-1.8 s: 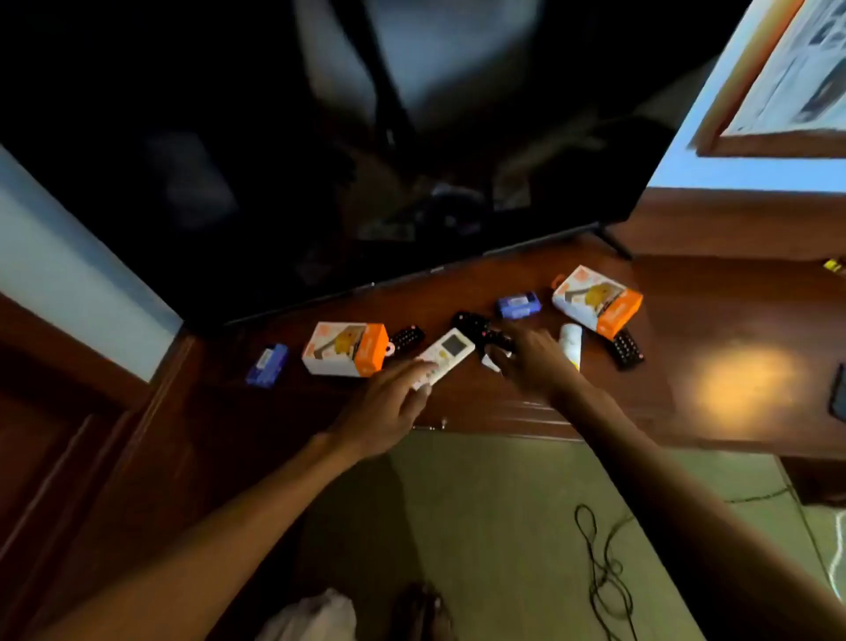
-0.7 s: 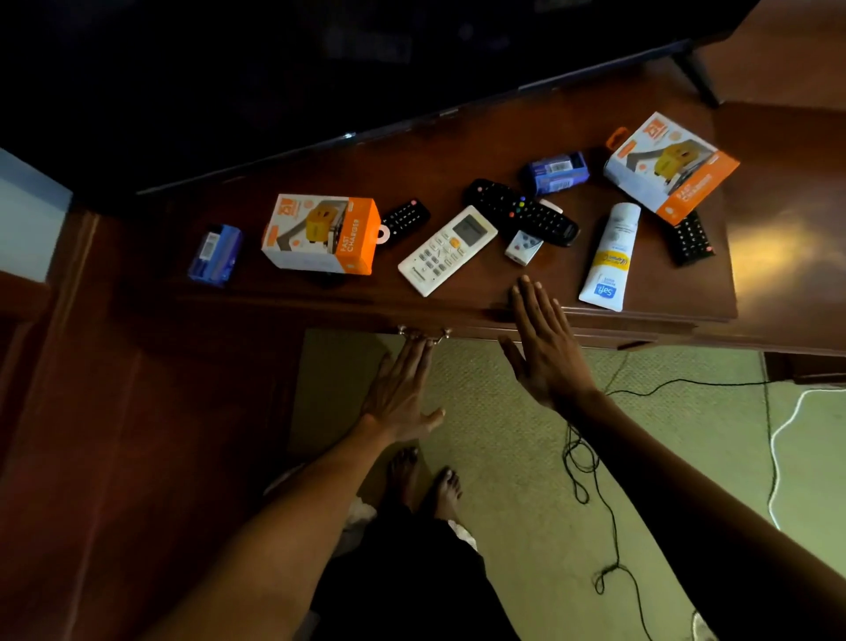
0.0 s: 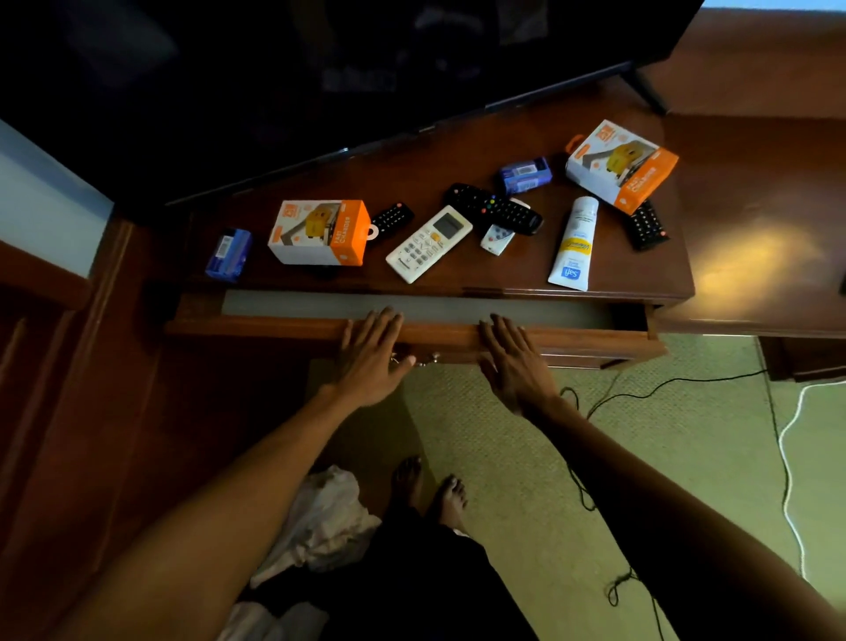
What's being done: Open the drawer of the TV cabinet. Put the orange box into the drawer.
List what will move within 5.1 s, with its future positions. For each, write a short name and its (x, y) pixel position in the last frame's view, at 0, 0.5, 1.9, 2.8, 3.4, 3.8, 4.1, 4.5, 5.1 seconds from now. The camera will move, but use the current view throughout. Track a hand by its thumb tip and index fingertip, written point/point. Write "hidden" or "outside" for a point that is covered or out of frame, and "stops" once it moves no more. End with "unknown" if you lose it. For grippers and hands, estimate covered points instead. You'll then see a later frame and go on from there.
wooden drawer with white bottom: (420, 321) (420, 336) (422, 375) stops
orange and white charger box: (320, 233) (320, 233) (320, 233) (479, 144) (532, 122) (384, 174) (255, 266) (260, 359) (279, 377)
orange and white charger box: (621, 165) (621, 165) (621, 165) (618, 156) (606, 141) (475, 160) (351, 238) (338, 348) (366, 365)
left hand: (416, 357)/(399, 310) (406, 389)/(399, 350) (377, 322)/(377, 310) (497, 157)/(480, 77) (565, 125)/(529, 52) (417, 172)/(355, 102) (280, 267)/(211, 209) (273, 387)/(249, 322) (285, 377)/(242, 348)
right hand: (480, 356)/(488, 326) (478, 402)/(490, 361) (460, 343)/(462, 339) (594, 166)/(619, 137) (609, 155)/(641, 96) (476, 176)/(503, 113) (331, 262)/(358, 195) (311, 373)/(337, 317) (343, 393)/(373, 344)

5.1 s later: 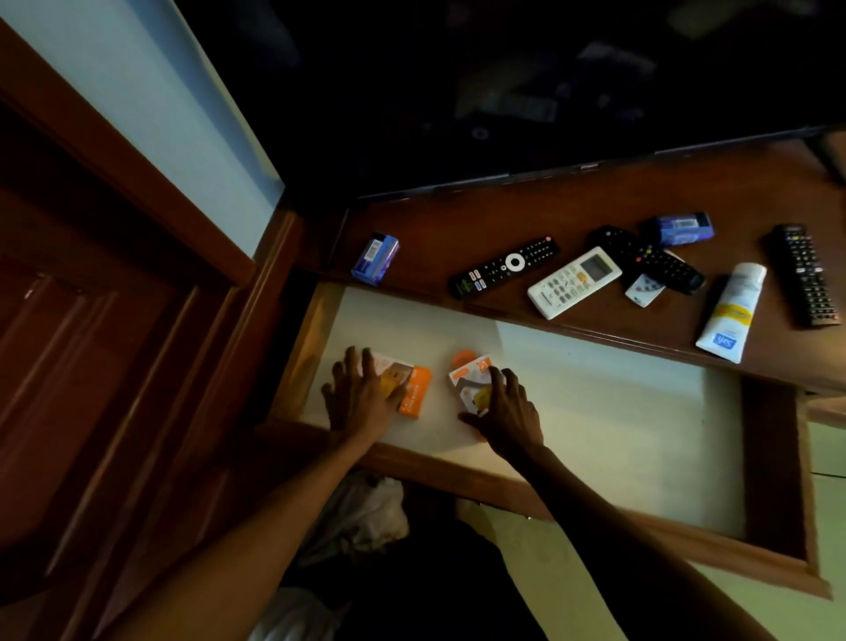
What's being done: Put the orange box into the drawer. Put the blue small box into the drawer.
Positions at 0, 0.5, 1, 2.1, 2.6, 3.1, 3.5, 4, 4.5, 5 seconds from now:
orange and white charger box: (394, 385) (374, 378) (344, 383) (333, 393) (332, 385) stops
orange and white charger box: (476, 389) (457, 384) (386, 394) (377, 398) stops
small blue box: (375, 258) (375, 258) (375, 258) (375, 258) (381, 252) (514, 222) (608, 204) (580, 202) (465, 286) (445, 367)
small blue box: (683, 229) (683, 229) (683, 229) (683, 229) (683, 229) (683, 229) (683, 229) (670, 210) (531, 291) (497, 384)
left hand: (405, 387)/(367, 349) (362, 399)/(377, 338) (351, 392)/(356, 370) (344, 396)/(356, 354) (393, 274)/(370, 237) (518, 248)/(513, 194) (620, 225)/(622, 171) (600, 222)/(592, 167) (473, 307)/(461, 266) (448, 387)/(445, 355)
right hand: (460, 415)/(492, 371) (450, 389)/(478, 361) (385, 399)/(410, 357) (381, 407)/(404, 371) (460, 303)/(470, 293) (631, 255)/(642, 241) (714, 238)/(707, 197) (688, 220)/(690, 183) (542, 309)/(546, 266) (494, 403)/(501, 379)

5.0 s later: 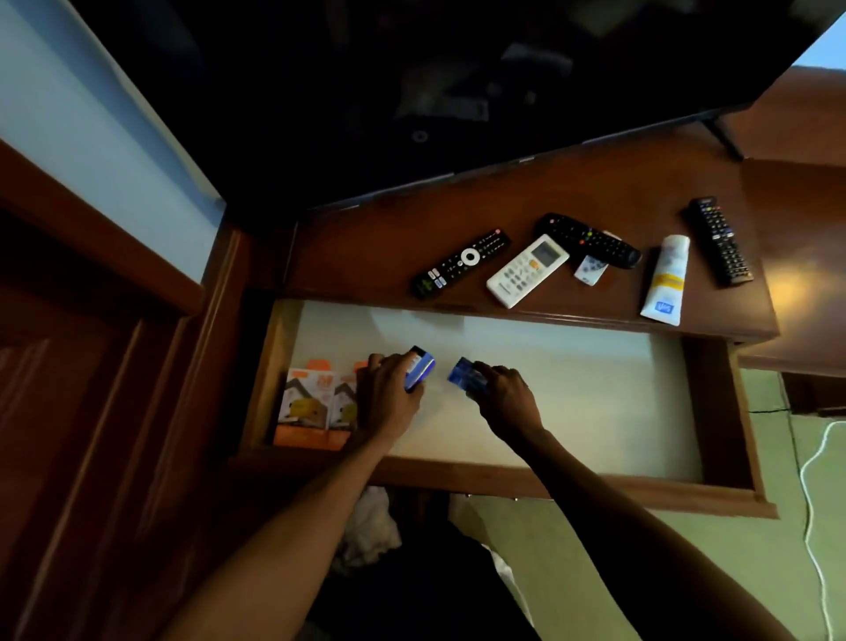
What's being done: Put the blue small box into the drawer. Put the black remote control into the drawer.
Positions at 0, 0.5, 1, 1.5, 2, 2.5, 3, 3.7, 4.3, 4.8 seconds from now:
small blue box: (416, 367) (425, 388) (407, 419) (394, 433) (386, 432) stops
small blue box: (468, 377) (458, 398) (431, 424) (418, 434) stops
black remote with white ring: (461, 262) (461, 262) (461, 262) (461, 262) (461, 262) (470, 257) (473, 243) (430, 324) (453, 388) (448, 398)
rounded black remote: (588, 241) (588, 241) (588, 241) (588, 241) (588, 241) (581, 239) (569, 239) (507, 311) (502, 389) (499, 395)
left hand: (422, 387)/(415, 356) (427, 390)/(426, 367) (406, 417)/(418, 389) (385, 427)/(396, 406) (415, 356)/(412, 338) (478, 275)/(482, 222) (480, 253)/(490, 213) (446, 330)/(446, 281) (471, 381)/(455, 345) (461, 379)/(460, 341)
right hand: (468, 396)/(472, 371) (471, 415)/(471, 376) (447, 437)/(442, 406) (438, 433)/(427, 413) (443, 421)/(446, 395) (584, 267)/(592, 232) (599, 240)/(580, 203) (512, 337)/(512, 285) (501, 411)/(511, 377) (495, 394)/(505, 382)

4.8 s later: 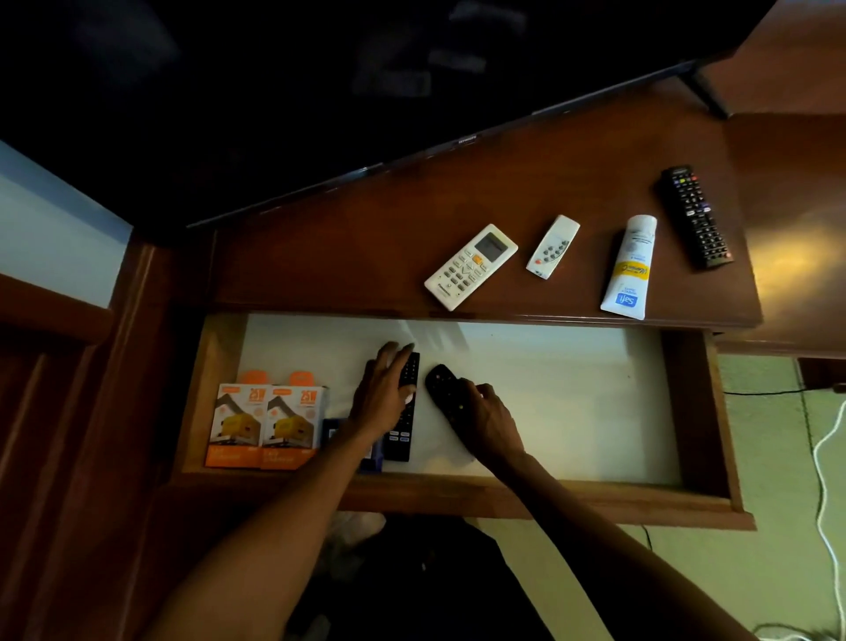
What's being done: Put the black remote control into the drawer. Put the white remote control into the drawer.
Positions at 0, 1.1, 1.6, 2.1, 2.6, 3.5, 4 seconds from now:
black remote with white ring: (403, 406) (395, 428) (397, 404) stops
rounded black remote: (452, 402) (422, 422) stops
white remote with display: (471, 266) (471, 266) (480, 262) (478, 259) (460, 300) (479, 401) (465, 410)
small white remote: (553, 246) (553, 246) (553, 246) (556, 242) (541, 300) (520, 416) (515, 412)
left hand: (411, 387)/(409, 345) (406, 395)/(410, 367) (484, 290)/(482, 243) (496, 269)/(498, 217) (483, 314)/(472, 254) (499, 409)/(484, 361) (481, 411)/(464, 360)
right hand: (442, 404)/(457, 388) (432, 431)/(442, 389) (546, 316)/(562, 286) (540, 276)/(577, 203) (527, 338)/(557, 259) (519, 448)/(523, 377) (524, 432)/(526, 374)

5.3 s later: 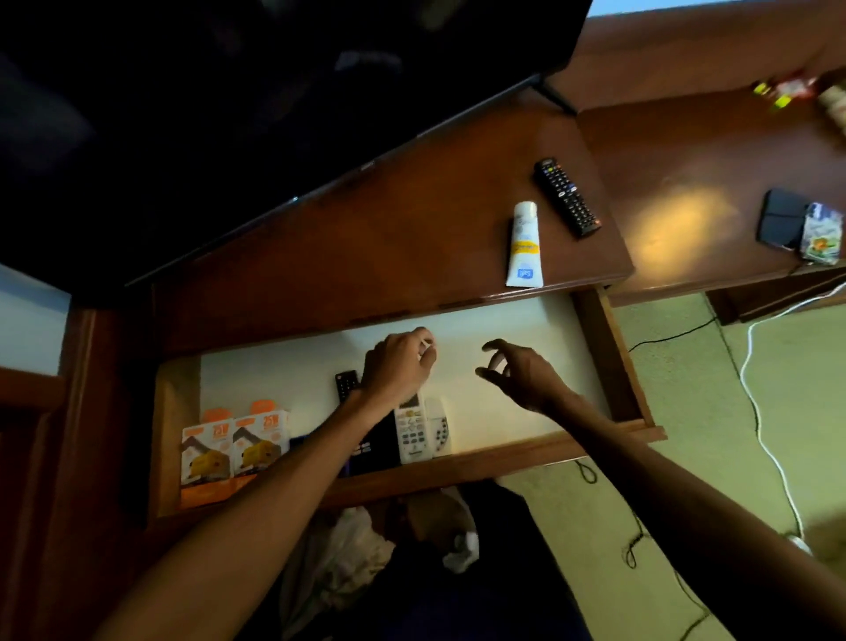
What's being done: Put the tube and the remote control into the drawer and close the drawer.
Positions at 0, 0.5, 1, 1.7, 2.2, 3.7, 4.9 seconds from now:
wooden drawer with white bottom: (394, 399) (394, 399) (394, 399) (394, 399) (394, 399) (394, 399) (403, 378)
white tube with yellow band: (525, 246) (518, 252) (515, 248) (467, 340) (470, 390) (461, 396) (461, 396)
black remote with colourful buttons: (567, 197) (570, 192) (553, 199) (519, 296) (523, 376) (488, 399) (464, 356)
left hand: (434, 345)/(434, 340) (542, 233)/(523, 202) (542, 221)/(527, 189) (485, 321)/(476, 274) (482, 380)/(468, 340) (459, 388)/(447, 351) (356, 461)/(354, 384)
right hand: (476, 371)/(482, 351) (581, 206)/(590, 185) (567, 206)/(569, 166) (520, 312)/(526, 259) (522, 390)/(522, 346) (500, 419)/(498, 393) (456, 450)/(445, 364)

